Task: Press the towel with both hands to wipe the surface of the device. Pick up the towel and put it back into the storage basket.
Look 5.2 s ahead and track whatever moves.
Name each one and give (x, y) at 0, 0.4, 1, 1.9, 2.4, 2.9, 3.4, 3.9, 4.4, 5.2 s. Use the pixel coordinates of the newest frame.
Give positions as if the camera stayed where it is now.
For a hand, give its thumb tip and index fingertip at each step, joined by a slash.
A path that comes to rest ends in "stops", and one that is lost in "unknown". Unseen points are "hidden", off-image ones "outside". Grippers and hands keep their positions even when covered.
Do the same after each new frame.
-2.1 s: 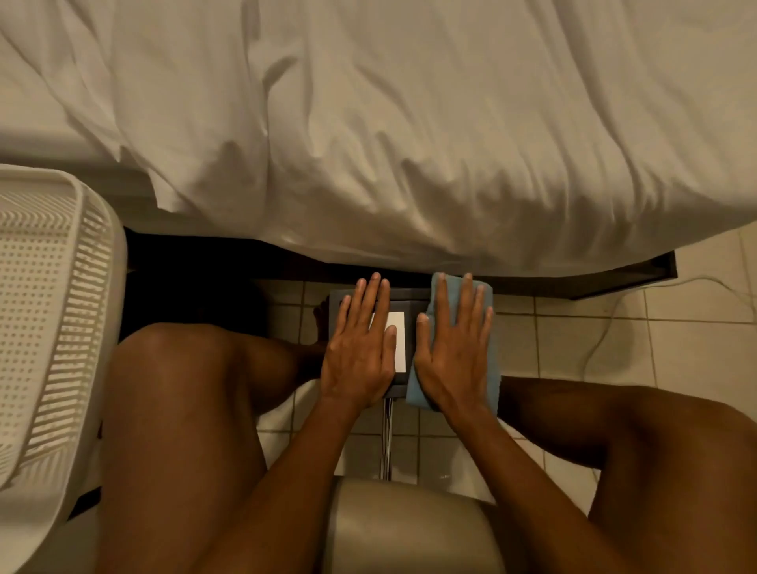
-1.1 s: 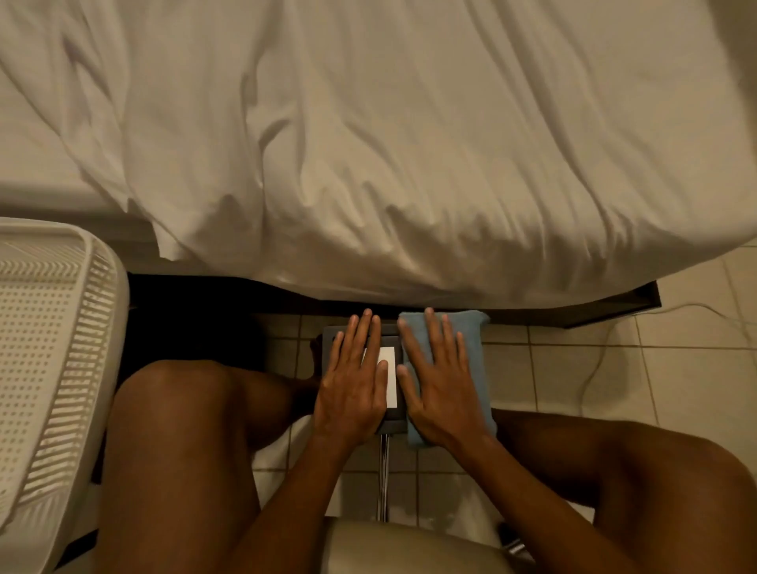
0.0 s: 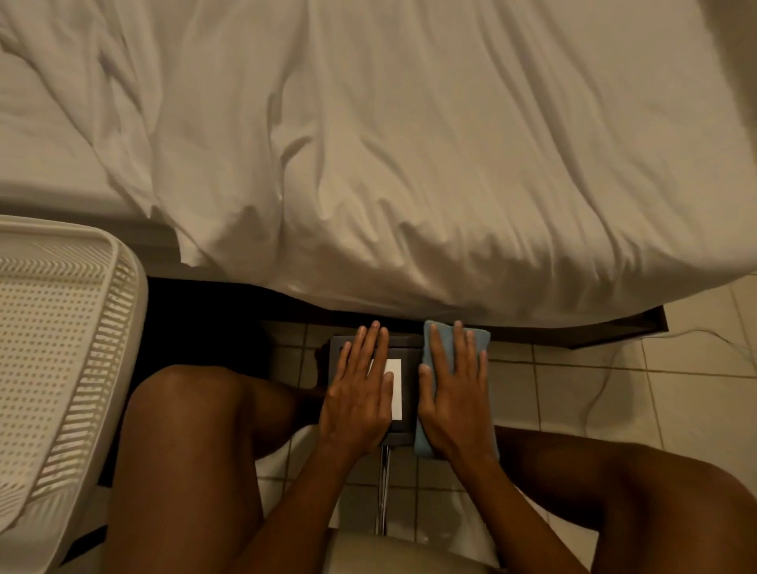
left hand: (387, 372)/(378, 331) (388, 373)/(379, 332) (388, 370)/(379, 329) (386, 373)/(378, 332) (385, 372)/(377, 332) (385, 371)/(377, 329) (386, 371)/(377, 330) (386, 372)/(377, 330) (387, 369)/(379, 330) (407, 358)/(415, 362)
right hand: (423, 369)/(437, 327) (416, 376)/(424, 334) (410, 365)/(419, 324) (410, 350)/(421, 317) (405, 369)/(420, 328) (408, 371)/(423, 330) (408, 381)/(423, 340) (410, 396)/(421, 353) (415, 380)/(422, 339) (454, 363)/(451, 348)

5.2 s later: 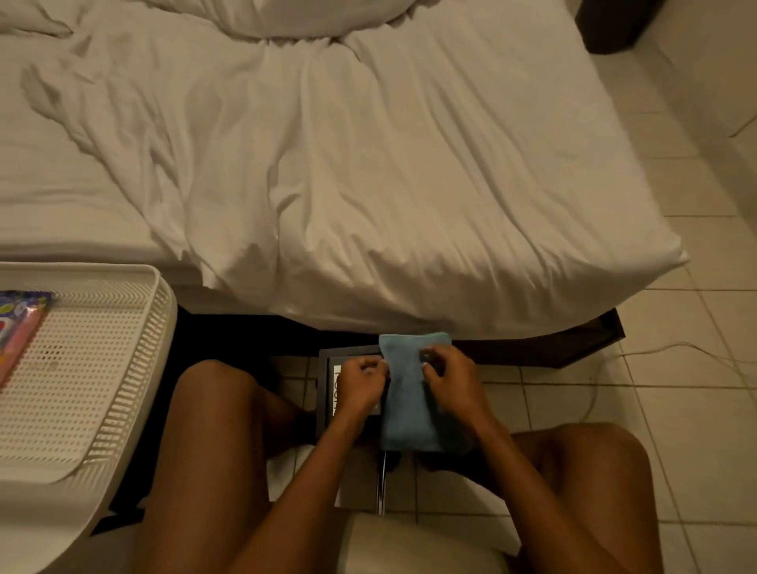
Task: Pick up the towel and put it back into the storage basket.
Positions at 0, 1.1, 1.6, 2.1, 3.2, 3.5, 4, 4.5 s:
blue towel: (422, 393) (423, 395) (423, 397) (423, 398) (425, 390) (430, 387) (444, 387) (421, 405)
left hand: (383, 361)/(391, 365) (392, 369)/(394, 344) (394, 360)/(399, 344) (402, 363)/(400, 354) (403, 343)/(404, 336) (416, 339)/(418, 331) (442, 343)/(442, 331) (428, 357)/(444, 347)
right hand: (423, 364)/(421, 352) (408, 348)/(403, 354) (405, 355)/(402, 353) (414, 352)/(408, 357) (438, 343)/(434, 337) (445, 341)/(439, 338) (462, 344)/(450, 343) (468, 329)/(448, 363)

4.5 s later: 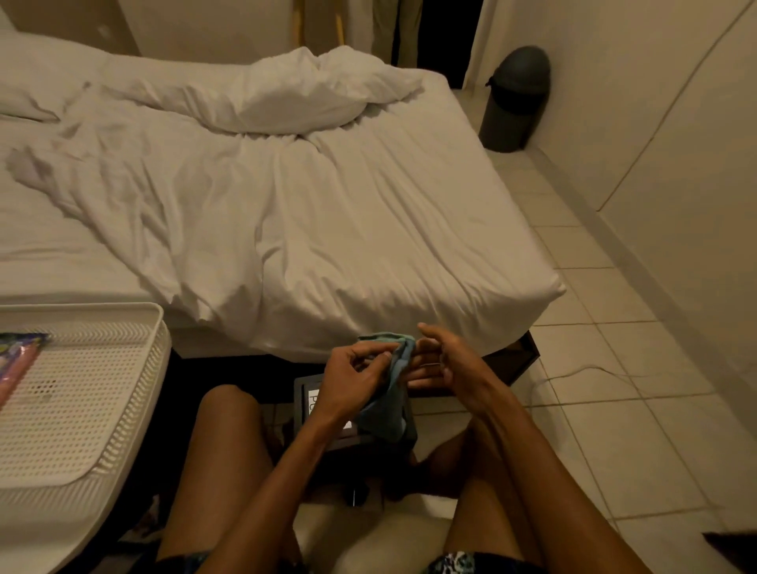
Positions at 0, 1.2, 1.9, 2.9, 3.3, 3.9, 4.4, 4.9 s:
blue towel: (386, 388) (376, 371) (393, 327) (349, 233) (263, 220) (5, 271) (10, 303) (45, 405)
left hand: (388, 354)/(399, 342) (371, 369)/(376, 355) (334, 279)/(335, 274) (283, 170)/(279, 165) (171, 142)/(178, 143) outside outside outside
right hand: (415, 328)/(403, 354) (404, 327)/(397, 334) (483, 277)/(465, 286) (429, 203)/(433, 178) (344, 175)/(331, 162) (68, 221)/(63, 215) (75, 282)/(49, 277) (91, 444)/(77, 444)

